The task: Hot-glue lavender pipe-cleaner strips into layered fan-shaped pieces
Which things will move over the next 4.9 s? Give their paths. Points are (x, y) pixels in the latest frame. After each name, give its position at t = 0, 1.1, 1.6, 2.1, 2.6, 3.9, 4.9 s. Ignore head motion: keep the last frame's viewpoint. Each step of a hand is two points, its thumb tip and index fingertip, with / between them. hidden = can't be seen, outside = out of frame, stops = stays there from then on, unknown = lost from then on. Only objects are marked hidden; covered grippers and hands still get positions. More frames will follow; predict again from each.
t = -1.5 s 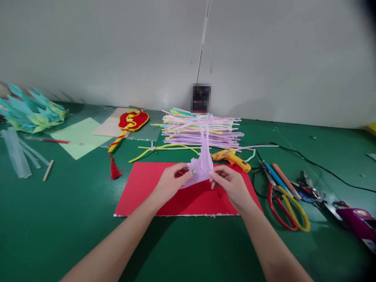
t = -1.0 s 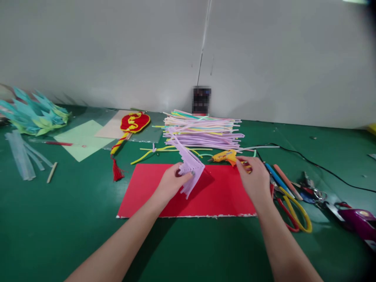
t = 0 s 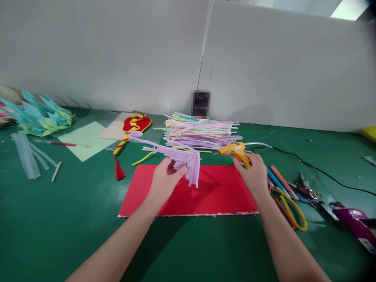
lavender pipe-cleaner fan piece: (186, 160) (187, 176) (184, 171) (184, 172) (185, 173) (162, 187) (157, 193)
yellow hot glue gun: (235, 150) (227, 168) (222, 171) (221, 172) (221, 174) (226, 171) (219, 172)
left hand: (186, 166)/(184, 156) (185, 179)/(186, 182) (194, 193)/(197, 189) (195, 198)/(196, 188) (196, 202)/(199, 191) (191, 191)/(195, 182) (187, 182)/(191, 183)
right hand: (236, 159)/(241, 154) (227, 178)/(233, 171) (223, 185)/(232, 180) (225, 185)/(231, 178) (225, 187)/(230, 178) (227, 183)/(234, 177) (224, 184)/(230, 176)

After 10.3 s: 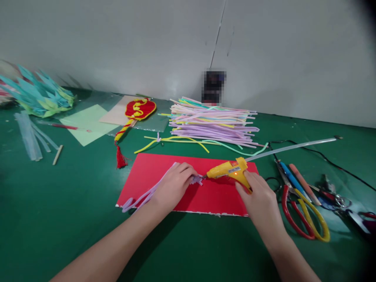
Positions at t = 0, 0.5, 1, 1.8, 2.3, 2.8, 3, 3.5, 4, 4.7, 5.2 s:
yellow hot glue gun: (233, 169) (233, 170) (231, 169) (230, 169) (232, 169) (236, 169) (243, 164) stops
right hand: (238, 182)/(238, 172) (239, 183)/(238, 172) (237, 182)/(237, 172) (237, 182)/(236, 171) (237, 183)/(237, 172) (237, 180)/(242, 171) (240, 175)/(249, 167) (217, 185)/(211, 177) (211, 184)/(205, 178) stops

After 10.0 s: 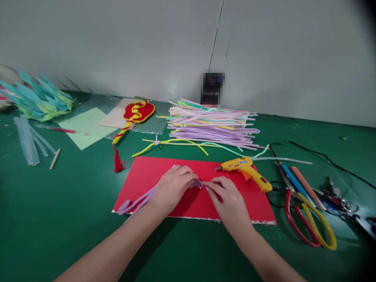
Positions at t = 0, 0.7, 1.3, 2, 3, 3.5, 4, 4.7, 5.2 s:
lavender pipe-cleaner fan piece: (156, 188) (156, 188) (155, 188) (155, 189) (155, 188) (156, 188) (154, 187) (169, 177) (168, 177)
left hand: (194, 180)/(198, 180) (194, 178)/(198, 180) (192, 179)/(198, 176) (193, 178)/(198, 179) (194, 178)/(197, 179) (194, 178)/(197, 179) (192, 178)/(197, 176) (197, 221)/(197, 183) (196, 217)/(195, 183)

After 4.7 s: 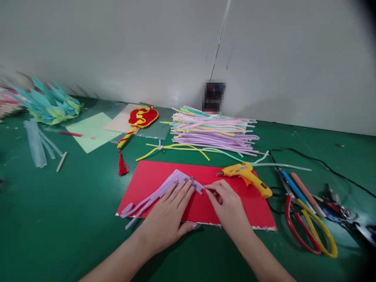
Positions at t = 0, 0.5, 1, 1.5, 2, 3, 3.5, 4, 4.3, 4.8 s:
left hand: (199, 225)/(199, 188) (197, 221)/(197, 187) (197, 221)/(194, 187) (198, 221)/(193, 189) (198, 222)/(196, 189) (199, 212)/(197, 185) stops

